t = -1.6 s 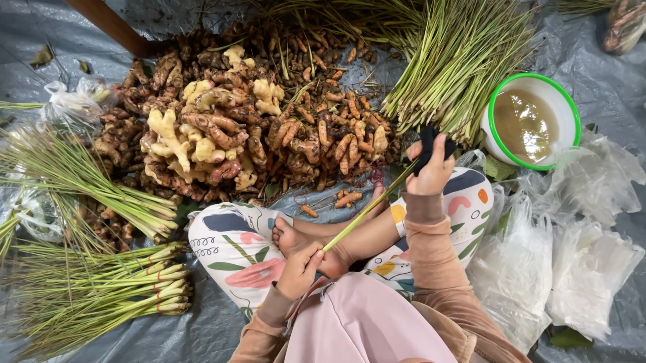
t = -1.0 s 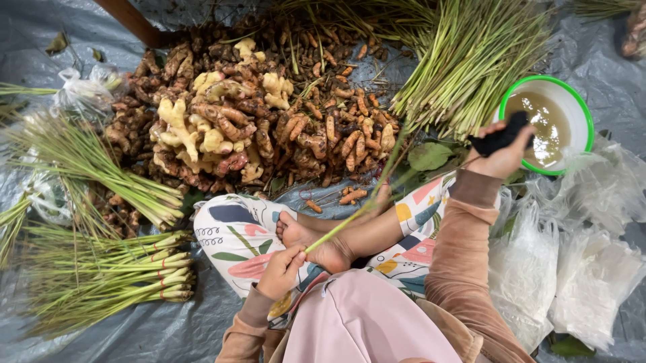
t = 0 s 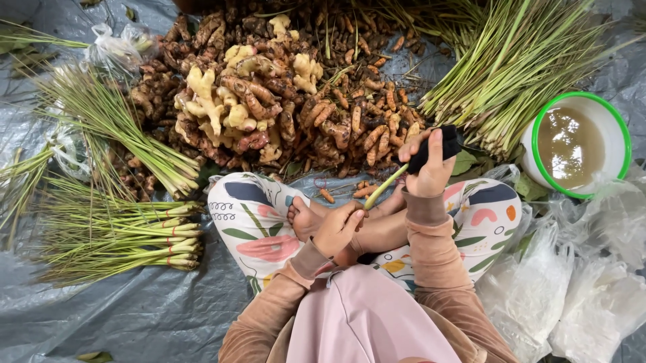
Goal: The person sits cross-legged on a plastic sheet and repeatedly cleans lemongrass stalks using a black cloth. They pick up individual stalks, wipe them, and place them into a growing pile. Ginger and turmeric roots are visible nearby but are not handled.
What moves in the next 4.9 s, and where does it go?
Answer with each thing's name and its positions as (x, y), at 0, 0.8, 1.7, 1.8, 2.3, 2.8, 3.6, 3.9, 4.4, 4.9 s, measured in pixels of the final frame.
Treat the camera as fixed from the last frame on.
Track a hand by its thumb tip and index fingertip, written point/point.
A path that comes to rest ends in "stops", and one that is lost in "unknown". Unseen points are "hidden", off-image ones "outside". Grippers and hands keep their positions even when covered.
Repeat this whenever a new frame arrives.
black cloth: (436, 146) (371, 184) (381, 200) (392, 176) (364, 186) (362, 205) (356, 208) (387, 177) (383, 180) (411, 167)
lemongrass stalk: (429, 149) (402, 113) (315, 115) (330, 118) (345, 133) (332, 133) (360, 137) (423, 131) (427, 150) (428, 155)
left hand: (361, 209)/(366, 218) (342, 187)/(345, 188) (326, 134)/(339, 148) (341, 138)/(355, 147) (356, 158)/(368, 163) (340, 149)/(347, 165) (361, 163)/(375, 173) (360, 181)/(366, 173) (369, 188)/(365, 187) (368, 193)/(371, 189)
right hand: (438, 132)/(425, 135) (353, 174)/(350, 195) (370, 190)/(368, 185) (394, 162)/(381, 159) (349, 184)/(349, 197) (348, 212)/(352, 222) (346, 210)/(339, 225) (371, 171)/(370, 189) (379, 167)/(371, 187) (420, 148)/(409, 169)

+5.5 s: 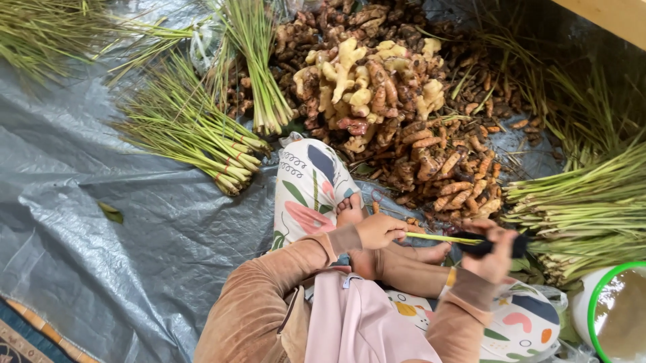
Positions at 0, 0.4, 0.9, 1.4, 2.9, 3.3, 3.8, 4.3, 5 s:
black cloth: (490, 245) (577, 303) (542, 269) (550, 261) (572, 261) (573, 262) (565, 258) stops
lemongrass stalk: (469, 241) (350, 113) (226, 29) hidden hidden hidden hidden hidden hidden
left hand: (403, 232)/(400, 239) (309, 161)/(315, 160) (246, 77)/(247, 79) (248, 87)/(244, 78) (413, 220)/(401, 217) (446, 178)/(435, 177) (380, 196)/(386, 194) (384, 198)/(391, 192) (456, 155)/(451, 145)
right hand: (519, 235)/(495, 241) (438, 221)/(431, 229) (346, 184)/(344, 188) (581, 251)/(560, 258) (579, 246)/(574, 249) (578, 246)/(573, 249) (571, 242)/(566, 248) stops

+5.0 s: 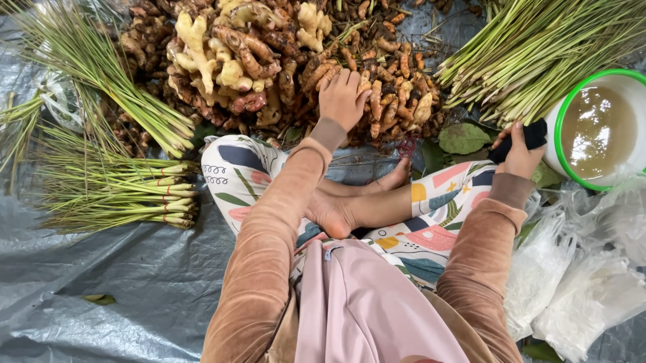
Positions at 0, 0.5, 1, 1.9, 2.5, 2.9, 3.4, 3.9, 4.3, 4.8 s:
black cloth: (519, 139) (518, 141) (518, 136) (524, 136) (526, 142) (527, 143) (415, 155) (368, 161) (376, 139) (441, 116)
pale dry leaf scrap: hidden hidden hidden hidden hidden hidden hidden hidden (304, 106) outside
left hand: (370, 94)/(361, 86) (372, 168)/(365, 156) (367, 167)/(370, 153) (363, 165)/(364, 158) (366, 188)/(365, 184) (373, 195)/(368, 197) (362, 218)/(358, 211) (358, 203)/(360, 202) (312, 108)/(313, 111) outside
right hand: (518, 123)/(516, 125) (518, 122)/(516, 124) (521, 110)/(513, 124) (524, 113)/(515, 127) (526, 119)/(516, 132) (527, 120)/(515, 134) (406, 162)/(406, 146) (365, 166)/(358, 159) (359, 146)/(356, 149) (437, 100)/(429, 102)

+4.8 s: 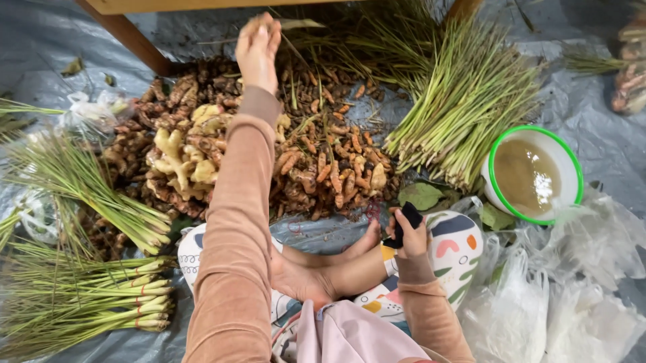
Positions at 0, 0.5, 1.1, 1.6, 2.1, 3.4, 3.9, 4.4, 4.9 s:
black cloth: (404, 224) (439, 210) (453, 172) (452, 152) (466, 154) (367, 240) (409, 227) (456, 221) (452, 228)
lemongrass stalk: hidden hidden hidden hidden hidden (399, 188) (402, 241) (395, 247) (373, 183)
left hand: (268, 38)/(263, 29) (339, 154)/(341, 143) (354, 275)/(356, 272) (345, 265)/(346, 265) (346, 259)/(348, 259) (357, 262)/(361, 266) (339, 288)/(340, 288) (300, 291)/(308, 290) (321, 265)/(329, 256)
right hand: (397, 211)/(391, 213) (430, 197)/(428, 197) (452, 181)/(456, 182) (445, 152)/(450, 155) (459, 145)/(465, 155) (365, 232)/(348, 229) (420, 214)/(404, 220) (478, 212)/(459, 213) (488, 227)/(465, 204)

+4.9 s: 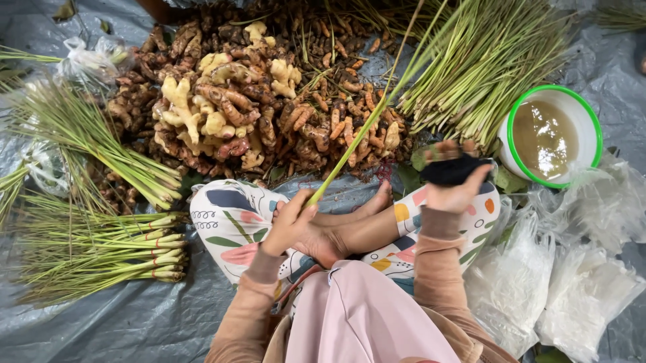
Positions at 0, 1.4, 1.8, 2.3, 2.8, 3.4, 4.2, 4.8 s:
black cloth: (453, 169) (484, 173) (494, 177) (378, 183) (407, 176) (456, 171) (412, 171) (368, 188)
lemongrass stalk: (371, 121) (395, 202) (385, 152) (435, 153) (421, 170) (398, 192) (400, 125) (417, 150)
left hand: (315, 207)/(323, 198) (299, 232)/(309, 233) (298, 201)/(308, 203) (356, 202)/(360, 198) (342, 222)/(345, 215) (306, 222)/(311, 212) (334, 193)/(337, 184) (351, 206)/(355, 205)
right hand: (491, 168)/(469, 144) (511, 161)/(496, 158) (534, 182)/(521, 153) (375, 172)/(362, 171) (417, 162)/(402, 165) (476, 159)/(459, 159) (449, 175)/(426, 136) (362, 175)/(354, 173)

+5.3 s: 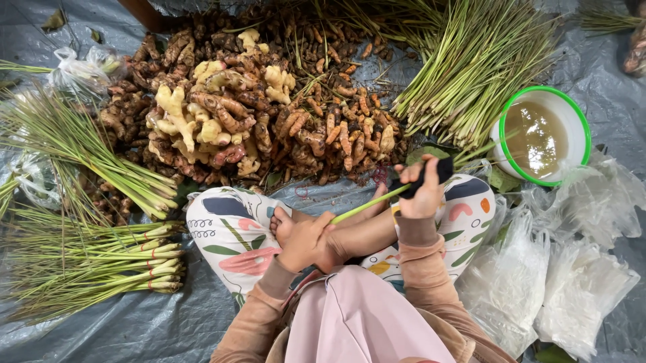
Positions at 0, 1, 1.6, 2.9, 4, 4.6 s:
black cloth: (424, 174) (393, 182) (352, 207) (354, 206) (360, 190) (336, 220)
lemongrass stalk: (414, 184) (397, 176) (325, 149) (335, 142) (283, 156) (258, 151)
left hand: (334, 226)/(335, 223) (355, 204)/(358, 205) (337, 200)/(343, 190) (339, 188)/(347, 191) (298, 180)/(310, 184) (281, 174)/(290, 177)
right hand: (435, 160)/(425, 159) (421, 170)/(400, 157) (336, 218)/(338, 216) (333, 213)/(334, 214) (377, 175)/(340, 183) (318, 232)/(325, 239)

